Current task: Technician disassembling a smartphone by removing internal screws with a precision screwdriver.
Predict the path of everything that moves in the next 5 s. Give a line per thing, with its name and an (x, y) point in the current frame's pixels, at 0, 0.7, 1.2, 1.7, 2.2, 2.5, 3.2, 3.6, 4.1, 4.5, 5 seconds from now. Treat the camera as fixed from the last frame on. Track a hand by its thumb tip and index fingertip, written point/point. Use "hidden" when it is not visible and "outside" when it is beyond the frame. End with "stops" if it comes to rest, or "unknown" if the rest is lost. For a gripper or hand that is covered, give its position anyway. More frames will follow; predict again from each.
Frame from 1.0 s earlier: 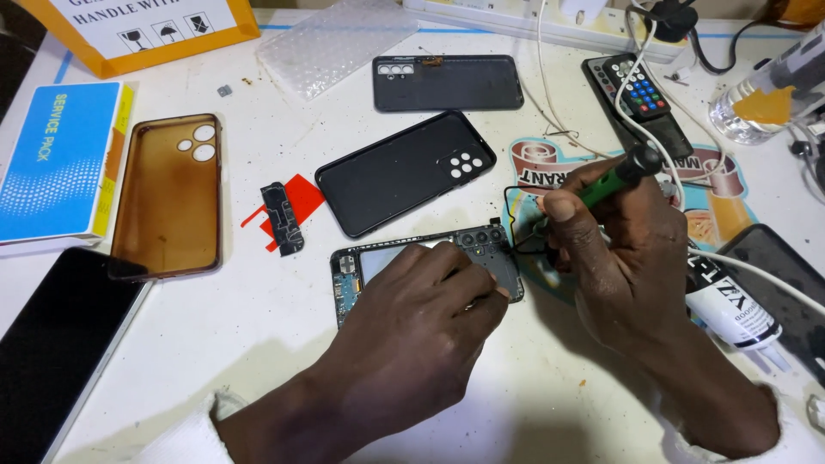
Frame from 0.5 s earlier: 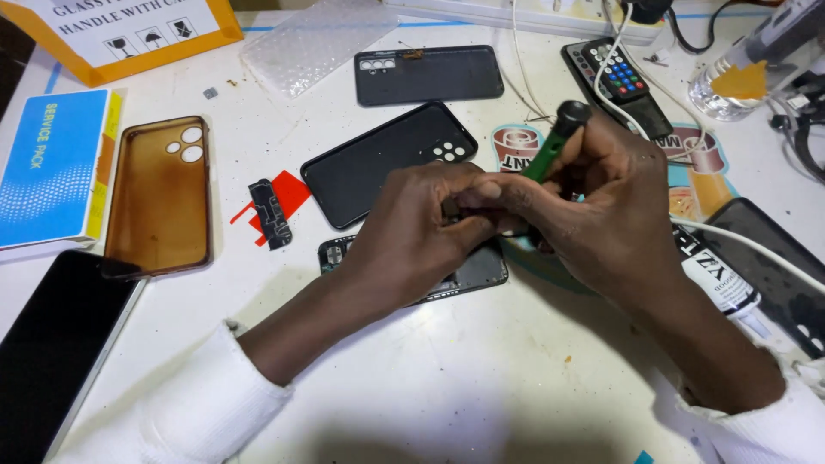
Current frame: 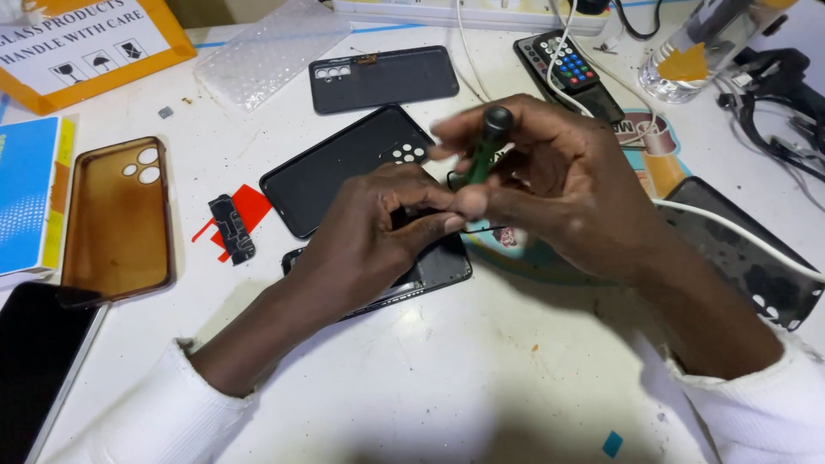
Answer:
green precision screwdriver with black cap: (482, 157) (462, 166) (474, 160) (473, 175) (495, 148) (472, 154) (465, 164) (469, 168) (483, 168) (486, 169) (520, 155)
left hand: (465, 218)/(468, 219) (457, 224)/(463, 232) (465, 229)/(466, 233) (458, 227)/(469, 230) (444, 300)/(451, 264) (431, 292)/(454, 260) (443, 228)/(465, 231) (443, 232)/(457, 237) (440, 239)/(459, 234) (438, 240)/(456, 237) (421, 226)/(437, 196)
right hand: (461, 194)/(466, 146) (463, 195)/(452, 154) (434, 202)/(502, 156) (460, 206)/(447, 160) (445, 189)/(458, 166) (439, 193)/(499, 173) (447, 195)/(483, 180) (444, 204)/(485, 183) (452, 199)/(483, 181) (455, 198)/(477, 176) (472, 179)/(493, 160)

